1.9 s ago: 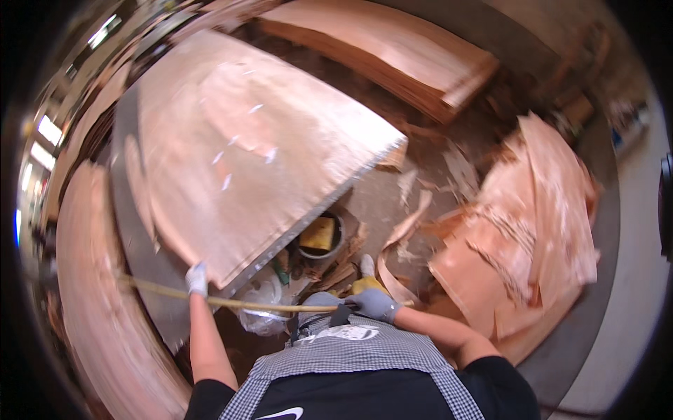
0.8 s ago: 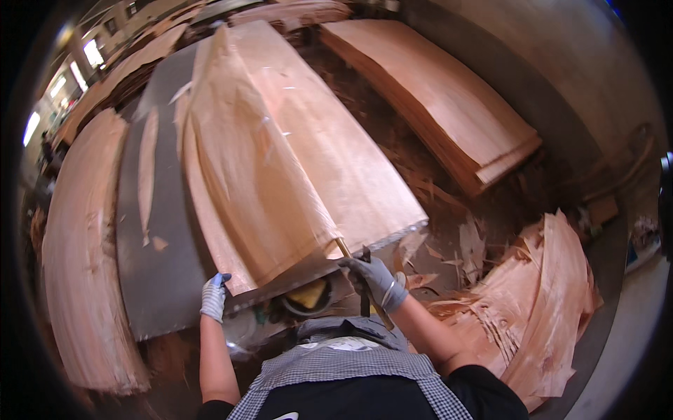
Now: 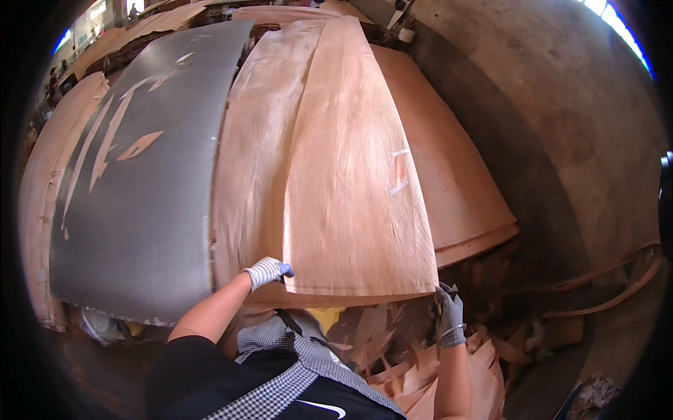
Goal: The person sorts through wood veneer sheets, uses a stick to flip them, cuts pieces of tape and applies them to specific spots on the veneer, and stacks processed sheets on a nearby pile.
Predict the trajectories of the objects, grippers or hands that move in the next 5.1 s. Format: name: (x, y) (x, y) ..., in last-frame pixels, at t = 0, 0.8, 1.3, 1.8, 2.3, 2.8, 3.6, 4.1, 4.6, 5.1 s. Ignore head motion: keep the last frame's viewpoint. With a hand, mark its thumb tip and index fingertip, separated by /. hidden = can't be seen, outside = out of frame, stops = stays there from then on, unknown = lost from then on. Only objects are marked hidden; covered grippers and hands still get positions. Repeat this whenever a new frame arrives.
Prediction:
large veneer sheet with taped patches: (326, 168) (441, 153) (458, 146) (457, 150) (456, 157) (444, 159) (431, 184) (432, 197) (432, 198) (431, 191)
left hand: (290, 269)/(292, 275) (373, 261)/(382, 267) (403, 254)/(401, 253) (412, 245)/(411, 245) (397, 247)/(394, 249) (378, 265)/(374, 265) (388, 258)/(385, 265) (386, 264)/(384, 267) (380, 267)/(380, 269) (394, 258)/(392, 268)
right hand: (440, 288)/(438, 284) (521, 238)/(519, 238) (524, 224)/(523, 225) (513, 220)/(512, 220) (500, 225)/(500, 226) (498, 233)/(499, 234) (490, 230)/(488, 227) (489, 237)/(489, 232) (488, 238)/(488, 233) (492, 255)/(493, 250)

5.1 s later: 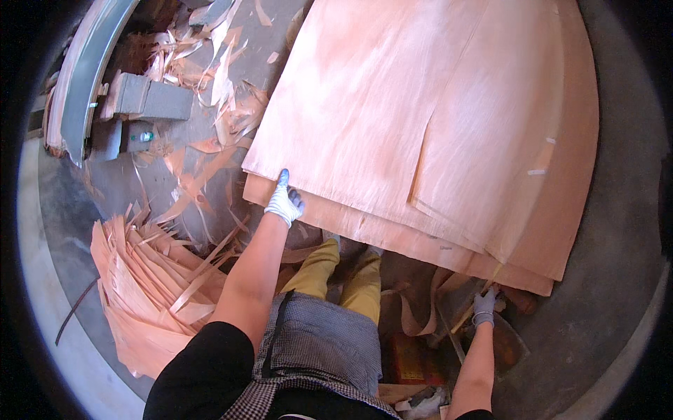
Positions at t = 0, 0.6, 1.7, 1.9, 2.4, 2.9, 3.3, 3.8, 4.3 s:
large veneer sheet with taped patches: (421, 94) (429, 59) (473, 68) (478, 59) (476, 48) stops
long bamboo stick: (494, 275) (459, 254) (574, 172) (577, 180) (556, 137) (545, 131) (552, 102) (554, 100) (566, 102)
small thin veneer scrap: hidden hidden (577, 154) (577, 154) (577, 154) (583, 124) (563, 91) (577, 77) hidden
left hand: (282, 171)/(292, 182) (378, 218)/(381, 198) (399, 211)/(394, 194) (439, 211)/(440, 192) (499, 186)/(503, 168) (533, 164)/(528, 147) (528, 135)/(523, 108) (520, 98)/(519, 90) (219, 242)/(213, 236)
right hand: (477, 292)/(488, 285) (443, 286)/(449, 281) (499, 325)/(500, 327) (501, 327)/(501, 329) (507, 247)/(506, 250) (502, 241)/(502, 243) (495, 245)/(495, 246) (493, 242)/(494, 246) (507, 246)/(505, 249)

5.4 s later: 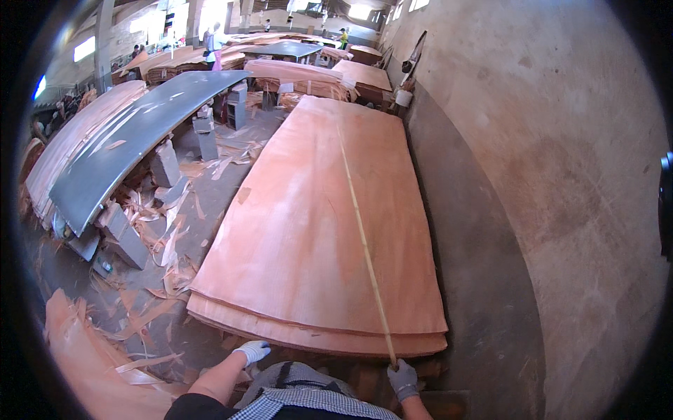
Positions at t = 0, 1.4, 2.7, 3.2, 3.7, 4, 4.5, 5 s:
long bamboo stick: (360, 226) (248, 183) (84, 172) (71, 176) (54, 168) (41, 170) (35, 172) (41, 165)
slim black knife: hidden hidden (66, 234) (46, 214) (35, 200) (30, 194) (34, 210) (36, 211)
left hand: (268, 352)/(265, 346) (185, 357)/(183, 354) (51, 254)/(53, 255) (34, 234)/(37, 238) unknown
right hand: (388, 368)/(393, 368) (276, 299)/(279, 303) (64, 218)/(66, 222) (58, 201)/(59, 203) (41, 193)/(42, 194) (30, 191)/(30, 193) (35, 201)/(37, 202) (39, 202)/(39, 203)

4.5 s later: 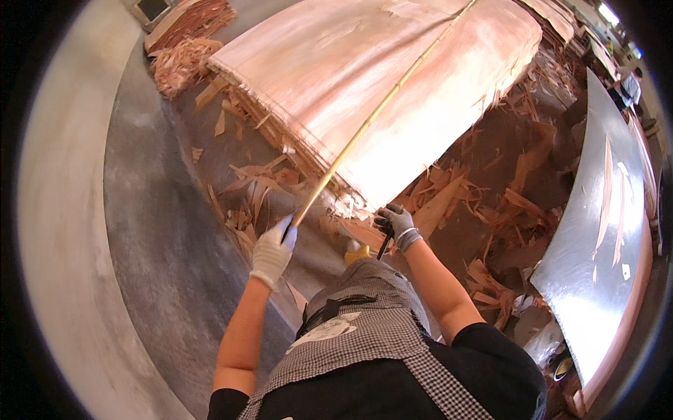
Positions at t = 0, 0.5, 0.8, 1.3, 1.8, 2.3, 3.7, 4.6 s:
long bamboo stick: (384, 103) (372, 68) (384, 48) (384, 48) (384, 48) (384, 48) (313, 175) (359, 348)
slim black knife: (385, 244) (374, 230) hidden hidden hidden (324, 190) (248, 117) (341, 336)
large veneer sheet with holes: (379, 84) (379, 84) (379, 84) (353, 50) (361, 65) (362, 63) (295, 16) (398, 85)
left hand: (292, 229)/(289, 220) (305, 156)/(309, 142) (323, 157)/(330, 151) (299, 148)/(306, 146) (303, 160)/(312, 158) (355, 154)/(360, 151) (228, 76)/(245, 87) (282, 149)/(291, 154)
right hand: (384, 211)/(386, 205) (380, 194)/(380, 197) (377, 200)/(379, 201) (381, 205)/(384, 204) (372, 203)/(373, 205) (348, 163)/(350, 162) (282, 85)/(274, 94) (382, 316)/(376, 320)

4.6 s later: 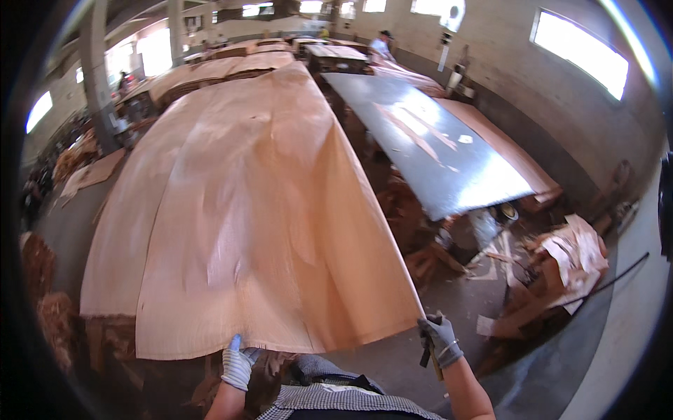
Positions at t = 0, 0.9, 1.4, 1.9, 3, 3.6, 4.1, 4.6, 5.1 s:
long bamboo stick: (434, 357) hidden hidden hidden (533, 189) (534, 188) (521, 153) (497, 146) (493, 132)
slim black knife: (426, 354) hidden hidden (543, 194) hidden hidden hidden (513, 194) (541, 230)
large veneer sheet with holes: (263, 215) (439, 165) (458, 156) (450, 153) (444, 154) (442, 157) (439, 158) (450, 158) (450, 158)
left hand: (235, 335)/(241, 332) (455, 219)/(453, 222) (482, 198)/(476, 200) (481, 205)/(478, 207) (493, 199)/(492, 203) (495, 204)/(488, 196) (497, 205)/(489, 195) (500, 189)/(496, 189) (508, 194)/(507, 186)
right hand: (420, 319)/(422, 325) (537, 208)/(538, 211) (538, 184)/(539, 186) (535, 182)/(536, 184) (532, 203)/(532, 204) (532, 200)/(533, 201) (544, 212)/(546, 212) (516, 197)/(512, 195) (541, 228)/(539, 232)

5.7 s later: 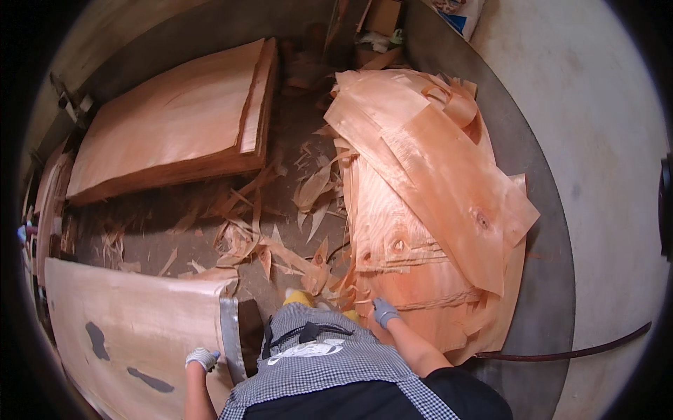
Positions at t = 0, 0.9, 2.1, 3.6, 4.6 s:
slim black knife: (368, 301) (411, 215) (403, 164) (97, 294) (90, 301)
rectangular veneer piece with a knot: (463, 194) (458, 170) (395, 55) (139, 369) (128, 352)
left hand: (215, 348)/(212, 358) (366, 163)/(361, 181) (346, 19)/(355, 15) (160, 345)/(161, 342) (127, 323)/(135, 320)
right hand: (376, 306)/(374, 304) (431, 203)/(434, 202) (430, 168)/(445, 174) (95, 311)/(96, 319) (91, 312)/(94, 313)

